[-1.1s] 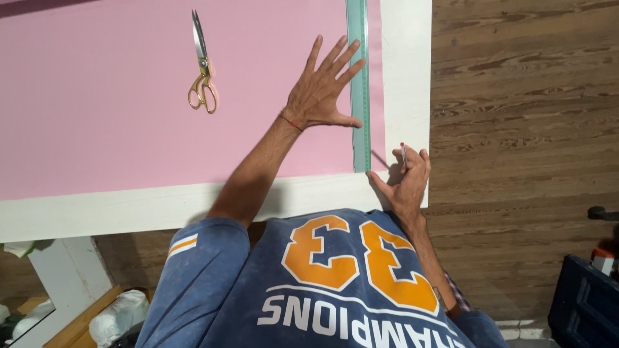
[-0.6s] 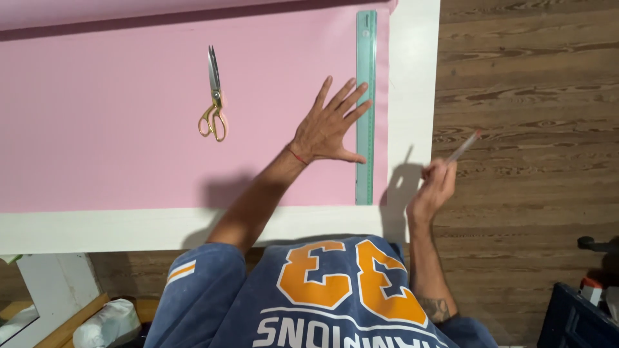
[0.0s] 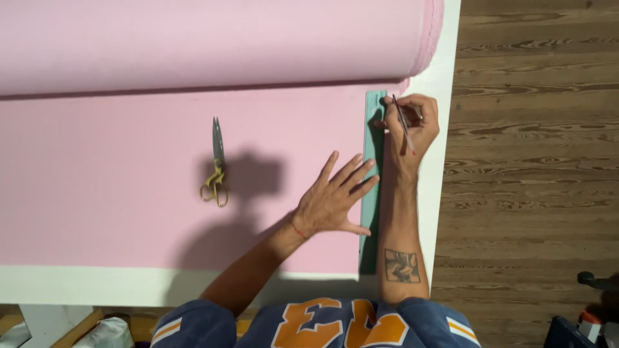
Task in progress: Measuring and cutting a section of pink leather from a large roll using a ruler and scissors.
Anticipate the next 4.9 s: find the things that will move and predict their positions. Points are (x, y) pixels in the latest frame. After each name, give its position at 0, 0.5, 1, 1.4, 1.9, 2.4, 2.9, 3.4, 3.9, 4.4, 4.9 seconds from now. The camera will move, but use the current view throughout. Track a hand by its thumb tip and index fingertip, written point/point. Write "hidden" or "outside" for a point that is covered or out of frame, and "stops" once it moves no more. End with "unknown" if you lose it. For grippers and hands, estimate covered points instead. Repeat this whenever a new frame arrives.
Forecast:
green plastic ruler: (371, 182) (364, 176) (362, 175) (361, 176) (359, 176) (352, 186) (283, 218) (293, 221) (297, 221) (295, 220) (292, 224)
clear pen with red end: (404, 125) (393, 127) (391, 127) (390, 128) (388, 129) (406, 132) (432, 277) (346, 324) (334, 312) (331, 312) (347, 265)
gold-handled scissors: (218, 167) (218, 167) (218, 167) (218, 167) (218, 167) (218, 167) (233, 210) (200, 207) stops
left hand: (368, 235)/(377, 177) (362, 230)/(371, 174) (361, 227)/(368, 175) (361, 226)/(367, 176) (360, 227)/(366, 176) (349, 236)/(356, 180) (291, 265)/(286, 210) (301, 272)/(300, 204) (303, 267)/(303, 202) (300, 269)/(301, 201) (297, 275)/(297, 220)
right hand: (382, 99)/(394, 104) (378, 102)/(386, 112) (379, 100)/(385, 111) (378, 102)/(384, 113) (378, 105)/(383, 115) (394, 111)/(401, 121) (435, 253)/(430, 244) (325, 301)/(341, 292) (309, 298)/(336, 287) (306, 299)/(334, 287) (330, 242)/(340, 242)

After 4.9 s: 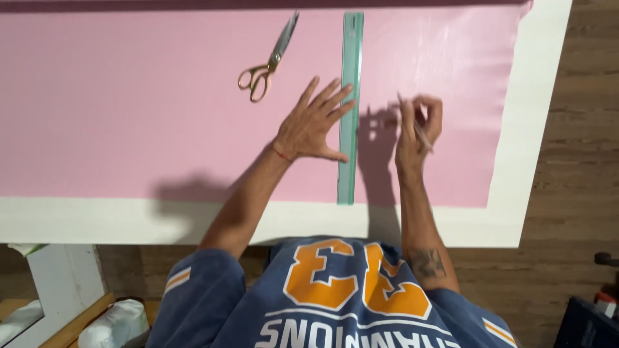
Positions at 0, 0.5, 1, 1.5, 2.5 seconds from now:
green plastic ruler: (349, 107) (350, 122) (350, 114) (352, 116) (394, 100)
clear pen with red end: (417, 125) (383, 65) (381, 64) (381, 63) (446, 159)
left hand: (348, 163)/(354, 102) (346, 176)/(354, 116) (347, 170)/(354, 112) (348, 170)/(355, 113) (392, 131)/(381, 89)
right hand: (404, 99)/(411, 103) (371, 46)/(381, 55) (372, 44)/(380, 55) (373, 42)/(380, 53) (454, 141)/(454, 120)

